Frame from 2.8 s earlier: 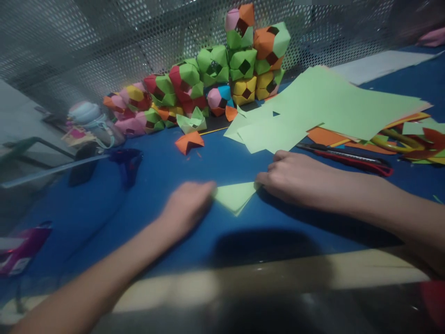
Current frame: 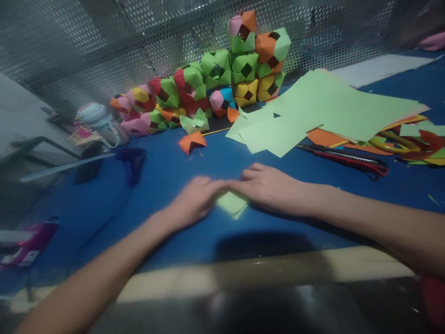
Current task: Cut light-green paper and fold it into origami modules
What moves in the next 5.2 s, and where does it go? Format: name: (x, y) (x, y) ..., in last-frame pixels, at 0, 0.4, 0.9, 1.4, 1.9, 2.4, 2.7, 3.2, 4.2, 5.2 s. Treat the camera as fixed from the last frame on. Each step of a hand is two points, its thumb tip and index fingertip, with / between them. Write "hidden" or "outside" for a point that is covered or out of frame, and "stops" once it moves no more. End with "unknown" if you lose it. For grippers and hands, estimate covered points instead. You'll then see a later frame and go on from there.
small light-green paper square: (232, 201) (234, 200) (230, 189) (228, 171) (232, 181) (235, 183) (236, 184) (230, 182) (229, 190) (232, 195)
left hand: (212, 196)/(228, 186) (212, 196)/(221, 189) (208, 189)/(214, 177) (214, 188)/(210, 169) (208, 183)/(208, 169) (211, 182)/(214, 178) (213, 182)/(215, 179) (221, 178)/(219, 169) (222, 185)/(221, 173) (223, 185)/(225, 179)
right hand: (246, 189)/(230, 186) (257, 184)/(255, 189) (248, 173)/(245, 162) (243, 176)/(236, 158) (251, 181)/(235, 168) (247, 179)/(237, 174) (244, 177)/(237, 175) (236, 183)/(239, 177) (232, 177)/(239, 175) (237, 172)/(238, 175)

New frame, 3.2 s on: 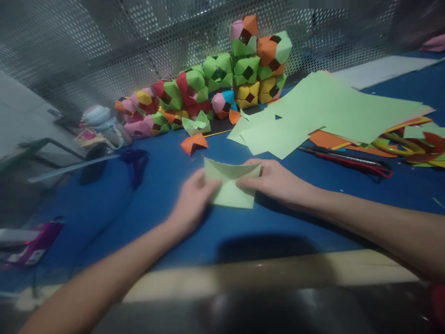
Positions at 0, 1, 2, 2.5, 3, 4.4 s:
small light-green paper square: (232, 184) (230, 191) (234, 197) (238, 203) (238, 206) (230, 204)
left hand: (223, 180)/(221, 171) (224, 187)/(223, 174) (224, 186)/(227, 180) (232, 194)/(235, 190) (235, 196)/(236, 196) (221, 181)/(223, 181)
right hand: (238, 184)/(241, 179) (234, 178)/(241, 177) (238, 174)/(240, 176) (237, 179)/(237, 183) (232, 185)/(234, 191) (232, 186)/(237, 192)

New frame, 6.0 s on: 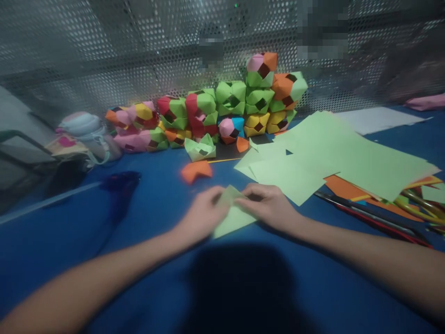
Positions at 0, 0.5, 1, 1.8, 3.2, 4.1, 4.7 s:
small light-green paper square: (233, 212) (229, 210) (233, 213) (233, 213) (233, 201) (232, 207) (228, 202)
left hand: (231, 205)/(234, 203) (228, 200)/(230, 202) (233, 199)/(229, 208) (228, 200)/(236, 201) (227, 192)/(232, 187) (237, 197)/(236, 194) (228, 189)/(228, 190)
right hand: (236, 200)/(241, 207) (235, 198)/(237, 204) (236, 198)/(232, 198) (246, 198)/(236, 203) (241, 190)/(239, 193) (237, 194)/(233, 198) (237, 190)/(234, 193)

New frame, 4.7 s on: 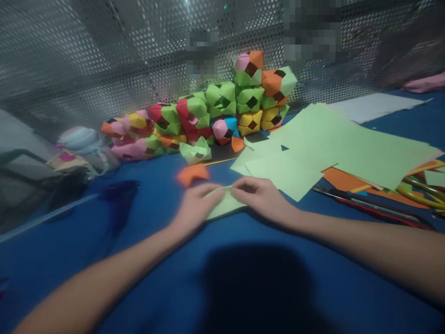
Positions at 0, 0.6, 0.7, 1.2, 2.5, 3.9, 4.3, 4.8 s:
left hand: (224, 191)/(225, 192) (225, 192)/(224, 195) (225, 192)/(224, 195) (228, 195)/(228, 196) (225, 193)/(227, 187) (220, 192)/(215, 195) (223, 197)/(218, 199) (226, 194)/(224, 198)
right hand: (233, 191)/(231, 194) (234, 187)/(232, 193) (235, 185)/(232, 193) (234, 190)/(233, 198) (234, 191)/(231, 196) (231, 190)/(233, 185) (233, 194)/(234, 198) (231, 197)/(237, 199)

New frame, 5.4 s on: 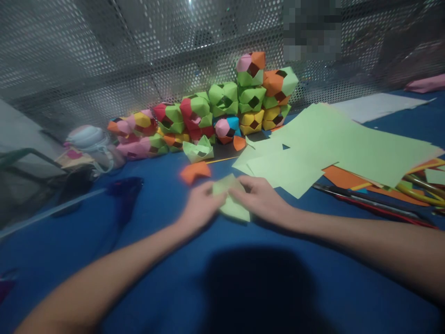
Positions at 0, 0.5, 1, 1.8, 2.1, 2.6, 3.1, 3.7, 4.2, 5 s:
small light-green paper square: (232, 199) (231, 200) (234, 211) (235, 214) (232, 204) (231, 201) (229, 202) (230, 203) (233, 204) (232, 200)
left hand: (228, 194)/(225, 194) (225, 199)/(224, 194) (229, 204)/(230, 203) (232, 202)/(233, 205) (230, 191)/(229, 197) (225, 189)/(224, 194) (225, 193)/(222, 195) (224, 195)/(223, 193) (226, 196)/(229, 189) (228, 190)/(228, 192)
right hand: (232, 190)/(238, 198) (233, 190)/(236, 198) (228, 192)/(219, 191) (227, 191)/(230, 196) (231, 177)/(227, 177) (237, 185)/(239, 187) (240, 193)/(233, 194) (231, 191)/(231, 191) (232, 189)/(233, 192) (232, 187)/(233, 194)

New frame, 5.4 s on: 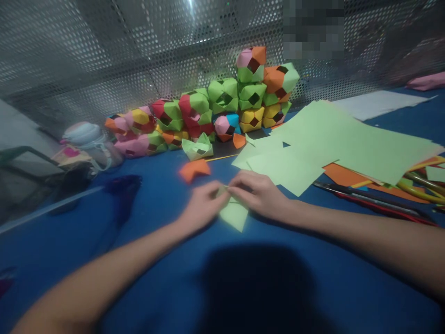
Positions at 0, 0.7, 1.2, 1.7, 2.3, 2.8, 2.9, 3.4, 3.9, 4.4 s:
small light-green paper square: (234, 210) (231, 195) (232, 197) (230, 194) (225, 189) (227, 194) (227, 194) (226, 195) (223, 188) (224, 193)
left hand: (231, 193)/(227, 201) (223, 185)/(222, 188) (221, 190)/(220, 190) (220, 189)/(217, 190) (223, 184)/(220, 184) (224, 190)/(220, 190) (226, 189)/(221, 189) (226, 188)/(225, 190) (225, 184)/(225, 183) (225, 185)/(224, 190)
right hand: (230, 188)/(231, 194) (231, 183)/(235, 190) (231, 183)/(229, 190) (233, 177)/(229, 187) (232, 182)/(230, 181) (236, 182)/(236, 184) (236, 183)/(237, 186) (237, 186)/(235, 191) (234, 181)/(224, 179) (240, 187)/(237, 189)

